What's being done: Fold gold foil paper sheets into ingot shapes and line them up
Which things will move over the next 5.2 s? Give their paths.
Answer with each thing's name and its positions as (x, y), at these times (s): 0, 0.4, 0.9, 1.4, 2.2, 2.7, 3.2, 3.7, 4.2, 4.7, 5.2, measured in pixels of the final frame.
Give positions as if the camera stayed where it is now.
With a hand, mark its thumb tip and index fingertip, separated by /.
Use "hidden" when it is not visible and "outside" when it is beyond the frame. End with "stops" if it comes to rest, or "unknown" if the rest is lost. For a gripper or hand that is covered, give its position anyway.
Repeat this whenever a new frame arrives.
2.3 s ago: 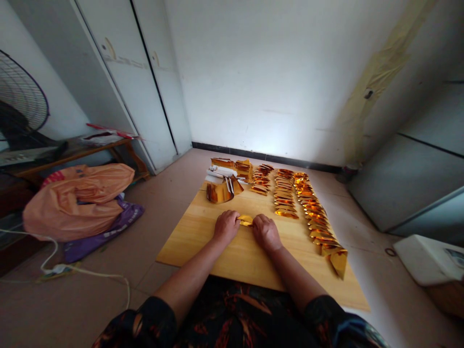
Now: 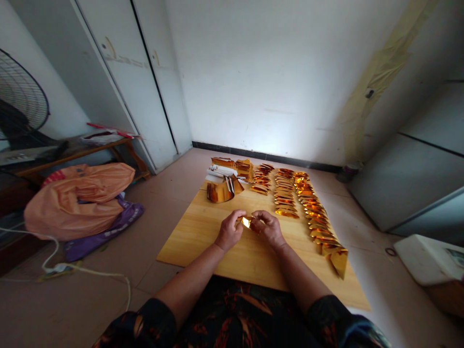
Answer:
gold foil paper sheet: (247, 222) (249, 224) (250, 225) (249, 218) (251, 214) (254, 224) (253, 223) (250, 222) (250, 221) (254, 230) (246, 224)
left hand: (238, 225)/(246, 214) (247, 220)/(248, 220) (248, 220)/(247, 223) (245, 214)/(246, 212) (250, 216)/(250, 213) (247, 224)/(250, 220) (250, 223)/(248, 220) (244, 213)/(238, 210) (238, 209)/(238, 205) (244, 220)/(246, 218) (245, 226)/(246, 212)
right hand: (253, 219)/(253, 218) (252, 221)/(253, 215) (252, 220)/(253, 222) (253, 219)/(252, 222) (262, 211)/(264, 212) (261, 221)/(262, 214) (263, 219)/(266, 213) (259, 227)/(258, 230) (261, 228)/(258, 230) (266, 233)/(267, 234) (242, 234)/(248, 218)

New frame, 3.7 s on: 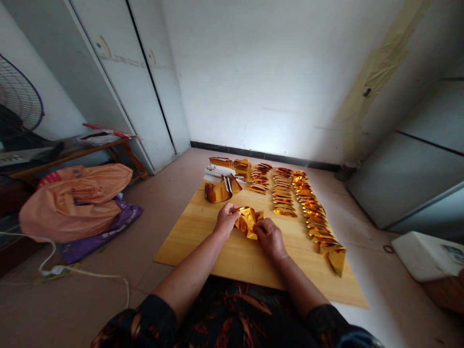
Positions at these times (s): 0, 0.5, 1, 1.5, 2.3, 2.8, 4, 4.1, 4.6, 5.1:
gold foil paper sheet: (248, 221) (248, 221) (252, 230) (244, 224) (251, 229) (250, 228) (256, 219) (256, 219) (254, 222) (254, 224)
left hand: (242, 212)/(236, 209) (236, 209)/(236, 204) (242, 220)/(244, 218) (243, 226)/(244, 212) (238, 217)/(239, 205) (241, 224)/(236, 217) (250, 219)/(251, 211) (250, 218)/(250, 209) (247, 225)/(249, 207) (247, 228)/(254, 220)
right hand: (257, 226)/(256, 229) (259, 227)/(256, 229) (264, 232)/(265, 233) (240, 234)/(246, 217) (252, 247)/(259, 230) (256, 241)/(260, 237) (264, 220)/(264, 221) (265, 219)/(265, 221) (264, 221)/(265, 215) (263, 223)/(263, 217)

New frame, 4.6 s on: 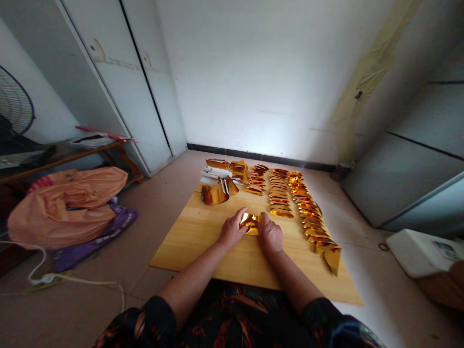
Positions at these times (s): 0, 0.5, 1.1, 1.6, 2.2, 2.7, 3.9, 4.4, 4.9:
left hand: (244, 227)/(246, 208) (244, 230)/(251, 222) (244, 230)/(250, 222) (245, 231)/(249, 221) (245, 231)/(252, 220) (244, 231)/(251, 221) (243, 231)/(251, 222) (246, 229)/(251, 211) (245, 224)/(247, 216)
right hand: (261, 222)/(262, 216) (260, 224)/(260, 218) (262, 222)/(261, 221) (263, 224)/(262, 218) (256, 225)/(256, 221) (261, 238)/(258, 236) (263, 225)/(262, 222) (264, 223)/(260, 223) (261, 226)/(257, 224)

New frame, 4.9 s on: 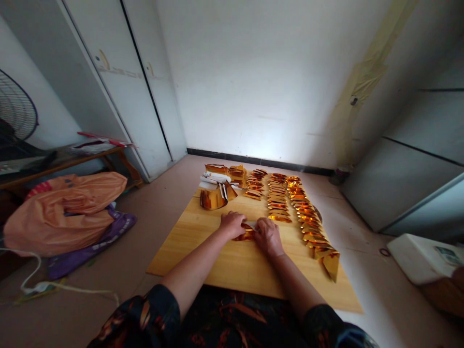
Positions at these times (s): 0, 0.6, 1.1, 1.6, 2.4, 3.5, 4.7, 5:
left hand: (244, 230)/(246, 222) (243, 225)/(246, 226) (246, 222)/(246, 227) (247, 222)/(245, 226) (248, 227)/(248, 226) (247, 239)/(252, 231) (243, 245)/(252, 231) (242, 246)/(252, 231)
right hand: (259, 231)/(256, 229) (257, 225)/(257, 227) (258, 224)/(259, 226) (257, 227)/(259, 227) (258, 230)/(257, 230) (260, 262)/(256, 246) (261, 255)/(261, 255) (264, 253)/(264, 255)

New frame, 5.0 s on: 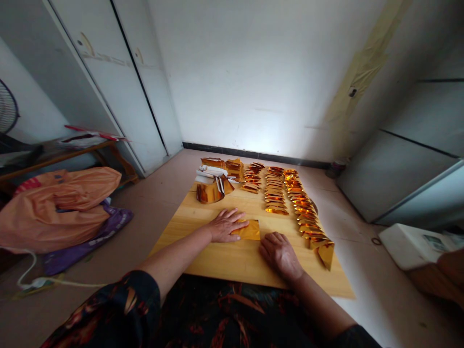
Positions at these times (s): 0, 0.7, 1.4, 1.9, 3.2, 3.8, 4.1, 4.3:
left hand: (239, 239)/(249, 223) (230, 235)/(241, 220) (240, 236)/(242, 235) (241, 239)/(242, 235) (235, 222)/(240, 215) (239, 223)/(239, 226) (240, 226)/(240, 228) (236, 230)/(242, 227)
right hand: (261, 244)/(261, 246) (251, 245)/(246, 243) (250, 239)/(248, 239) (250, 237)/(251, 240) (251, 220)/(254, 220) (251, 221)/(252, 223) (253, 222)/(252, 225) (255, 221)/(253, 218)

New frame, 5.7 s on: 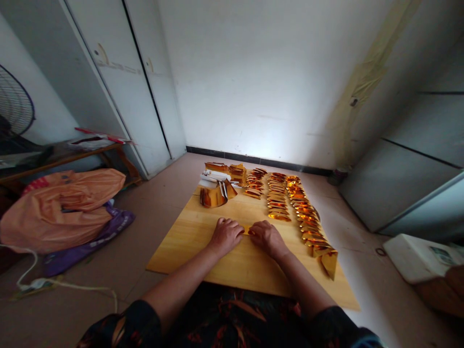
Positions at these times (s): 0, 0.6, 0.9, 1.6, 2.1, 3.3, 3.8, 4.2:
left hand: (242, 235)/(244, 233) (242, 229)/(239, 233) (241, 226)/(242, 229) (239, 232)/(243, 226) (236, 230)/(240, 230) (236, 234)/(238, 232) (238, 226)/(238, 229) (238, 226)/(237, 229)
right hand: (253, 235)/(250, 235) (252, 232)/(251, 233) (255, 228)/(252, 231) (257, 233)/(255, 226) (259, 232)/(253, 225) (256, 234)/(254, 236) (256, 229)/(255, 231) (257, 229)/(256, 231)

